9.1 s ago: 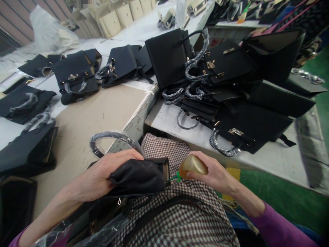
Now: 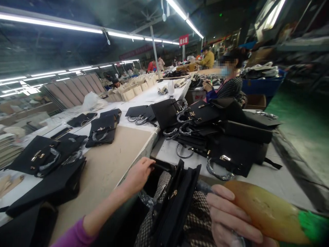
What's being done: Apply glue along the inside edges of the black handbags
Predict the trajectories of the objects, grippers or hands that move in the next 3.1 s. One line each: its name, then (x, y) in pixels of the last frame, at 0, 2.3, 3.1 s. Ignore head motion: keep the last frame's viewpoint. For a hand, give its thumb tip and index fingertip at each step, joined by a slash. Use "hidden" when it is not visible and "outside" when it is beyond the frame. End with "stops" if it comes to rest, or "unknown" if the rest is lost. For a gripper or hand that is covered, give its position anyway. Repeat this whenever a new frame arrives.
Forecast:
glue bottle with green nozzle: (267, 211) hidden (219, 211)
black handbag with gold clasp: (177, 204) hidden (172, 197)
left hand: (152, 167)/(157, 164) (139, 219)/(133, 231) (159, 200)/(169, 199)

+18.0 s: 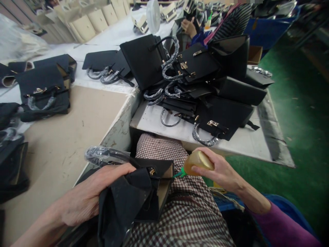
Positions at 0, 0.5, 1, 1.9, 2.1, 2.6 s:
glue bottle with green nozzle: (198, 163) (199, 163) (205, 165) (198, 170) (198, 171) (202, 171)
black cloth: hidden hidden (129, 225) (136, 238) (135, 238) (132, 238)
right hand: (193, 165)/(194, 154) (191, 167)/(196, 153) (201, 163)/(203, 159) (193, 167)/(196, 164) (192, 169)/(195, 166) (196, 169)/(198, 165)

